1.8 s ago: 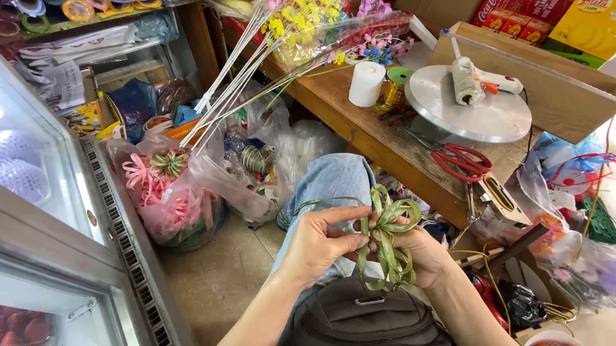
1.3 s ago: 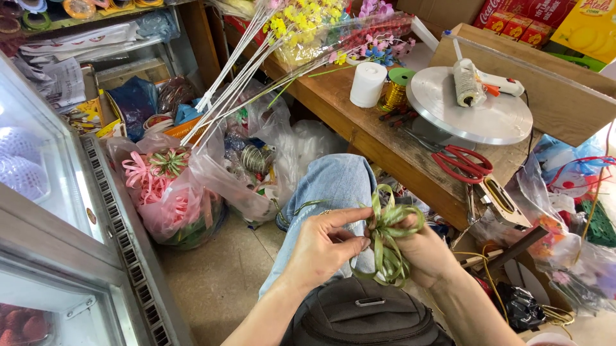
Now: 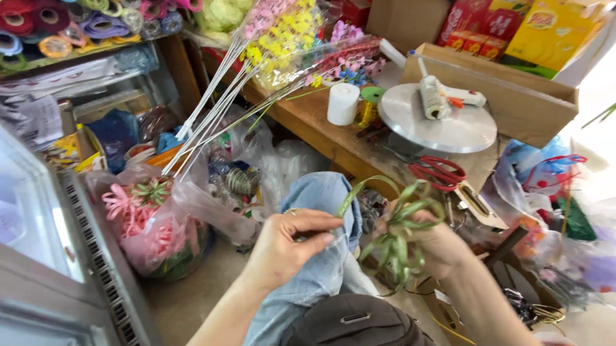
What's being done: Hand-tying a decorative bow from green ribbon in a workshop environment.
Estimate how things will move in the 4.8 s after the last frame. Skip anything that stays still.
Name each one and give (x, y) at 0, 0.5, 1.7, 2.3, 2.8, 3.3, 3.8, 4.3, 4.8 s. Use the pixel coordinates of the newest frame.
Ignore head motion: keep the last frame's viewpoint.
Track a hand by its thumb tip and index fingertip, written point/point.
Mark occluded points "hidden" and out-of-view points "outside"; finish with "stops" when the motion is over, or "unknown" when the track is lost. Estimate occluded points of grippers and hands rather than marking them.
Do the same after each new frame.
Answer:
green ribbon bow: (399, 234) (373, 242) (363, 241) (423, 225) (423, 254) (391, 249) (371, 251) (369, 250) (427, 298)
left hand: (333, 239)/(343, 223) (341, 254)/(344, 227) (342, 261)/(350, 228) (316, 235)/(336, 237) (323, 244)/(324, 225) (332, 241)/(333, 229) (347, 264)/(348, 235) (349, 264)/(350, 234) (362, 254)/(372, 250)
right hand: (392, 226)/(389, 219) (365, 233)/(358, 232) (355, 241)/(351, 225) (426, 212)/(415, 216) (438, 239)/(422, 243) (380, 244)/(378, 241) (358, 252)/(351, 240) (361, 255)/(353, 244) (458, 268)/(427, 273)

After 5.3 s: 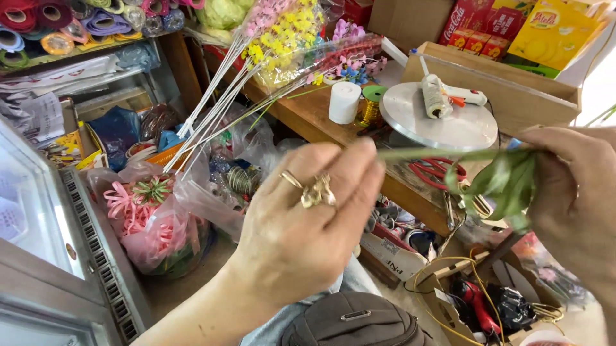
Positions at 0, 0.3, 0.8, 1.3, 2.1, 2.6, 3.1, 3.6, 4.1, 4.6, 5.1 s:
green ribbon bow: (501, 183) (409, 234) (377, 252) (390, 256) (365, 248) (361, 248) (357, 248) (355, 248) (355, 247) (380, 216) (410, 203)
left hand: (363, 181)/(370, 160) (327, 228)/(343, 212) (321, 256)/(333, 235) (319, 247)/(326, 215) (333, 265)/(336, 227) (335, 260)/(336, 225) (338, 261)/(338, 224) (335, 260)/(337, 227) (330, 260)/(340, 228) (315, 237)/(310, 207) (339, 256)/(346, 249)
right hand: (519, 172)/(507, 156) (392, 228)/(388, 218) (365, 253)/(361, 247) (381, 259)/(375, 251) (352, 249)/(346, 237) (347, 246)/(340, 240) (345, 247)/(336, 239) (342, 246)/(336, 237) (343, 247)/(339, 234) (378, 208)/(375, 216) (411, 192)/(404, 198)

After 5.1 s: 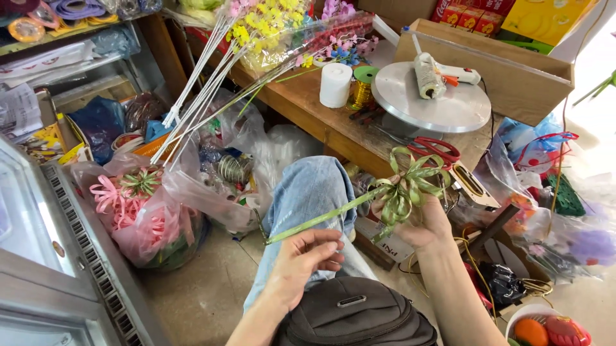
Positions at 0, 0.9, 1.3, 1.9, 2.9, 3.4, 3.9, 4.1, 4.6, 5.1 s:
green ribbon bow: (407, 187) (368, 211) (368, 212) (366, 206) (362, 209) (364, 207) (353, 211) (340, 210) (246, 170) (202, 132)
red-handled scissors: (424, 148) (424, 148) (424, 148) (424, 148) (424, 148) (424, 148) (424, 148) (424, 148) (424, 148) (409, 148)
left hand: (335, 245)/(342, 237) (358, 220)/(344, 204) (360, 221)/(345, 208) (352, 219)/(351, 208) (353, 220)/(349, 215) (350, 217)/(355, 214) (348, 213)/(343, 211) (333, 217)/(331, 211) (247, 167)/(236, 169) (201, 123)/(188, 130)
right hand: (408, 176)/(401, 182) (359, 208)/(362, 188) (358, 214)/(364, 191) (360, 217)/(370, 191) (353, 220)/(365, 200) (356, 219)/(368, 201) (347, 217)/(358, 196) (336, 220)/(346, 194) (424, 153)/(434, 150) (407, 152)/(424, 149)

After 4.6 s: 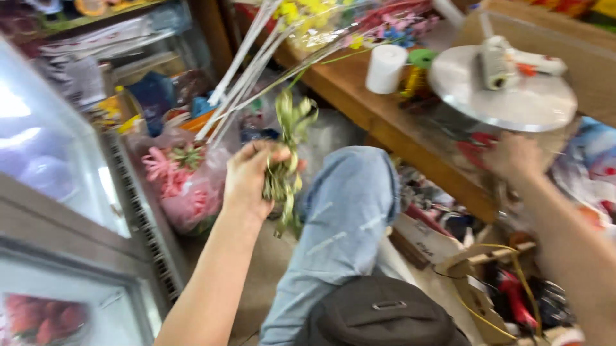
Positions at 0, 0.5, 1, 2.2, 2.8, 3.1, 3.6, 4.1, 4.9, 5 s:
green ribbon bow: (287, 159) (248, 118) (309, 108) (489, 151) (374, 214) (357, 145) (389, 137) (374, 126) (341, 158) (338, 162)
red-handled scissors: (475, 148) (464, 146) (419, 172) hidden (524, 239) (493, 265) (404, 200) (418, 214) (476, 150) (476, 150)
left hand: (289, 155)/(277, 156) (248, 108)/(235, 115) (307, 105)/(293, 110) (453, 194)/(453, 175) (346, 216)/(348, 216) (348, 144)/(349, 139) (391, 138)/(384, 124) (361, 126)/(361, 114) (344, 158)/(344, 159) (344, 163)/(340, 163)
right hand: (480, 153)/(492, 150) (459, 150)/(480, 148) (395, 201)/(405, 159) (556, 258)/(564, 240) (503, 245)/(509, 237) (468, 282)/(483, 243) (377, 225)/(403, 179) (408, 225)/(418, 196) (368, 170)/(372, 148) (369, 170)/(366, 156)

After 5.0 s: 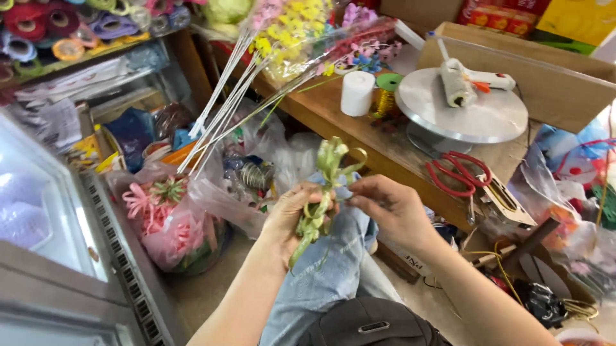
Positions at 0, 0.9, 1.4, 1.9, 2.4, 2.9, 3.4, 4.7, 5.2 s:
green ribbon bow: (322, 195) (304, 226) (314, 224) (312, 213) (311, 205) (318, 207) (326, 209) (354, 226) (357, 224)
left hand: (328, 196)/(324, 196) (306, 224)/(304, 224) (313, 225)/(308, 218) (311, 221)/(311, 219) (310, 212)/(307, 212) (316, 218)/(314, 216) (322, 214)/(318, 214) (342, 237)/(344, 235) (344, 245)/(344, 230)
right hand: (352, 201)/(347, 188) (341, 237)/(336, 231) (360, 236)/(360, 242) (327, 245)/(323, 246) (322, 262)/(317, 260) (336, 245)/(336, 245) (342, 270)/(342, 268) (357, 231)/(360, 233) (357, 230)/(357, 229)

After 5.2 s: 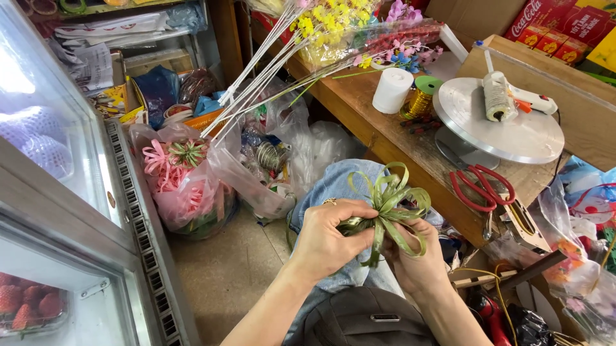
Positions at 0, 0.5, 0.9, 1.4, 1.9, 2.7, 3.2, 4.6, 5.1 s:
green ribbon bow: (387, 213) (386, 214) (388, 223) (383, 246) (400, 243) (367, 259) (378, 254) (355, 259) (363, 259)
left hand: (373, 231)/(376, 216) (371, 218)/(376, 213) (369, 221)/(377, 220) (377, 220)/(383, 220) (373, 225)/(386, 224) (374, 231)/(372, 228) (374, 227)/(380, 227) (373, 240)/(369, 235) (373, 239)/(369, 235)
right hand: (383, 220)/(383, 219) (391, 222)/(386, 217) (385, 228)/(383, 217) (395, 232)/(394, 231) (405, 236)/(396, 221) (387, 242)/(378, 238) (385, 234)/(388, 231) (405, 234)/(397, 223) (424, 273)/(410, 264)

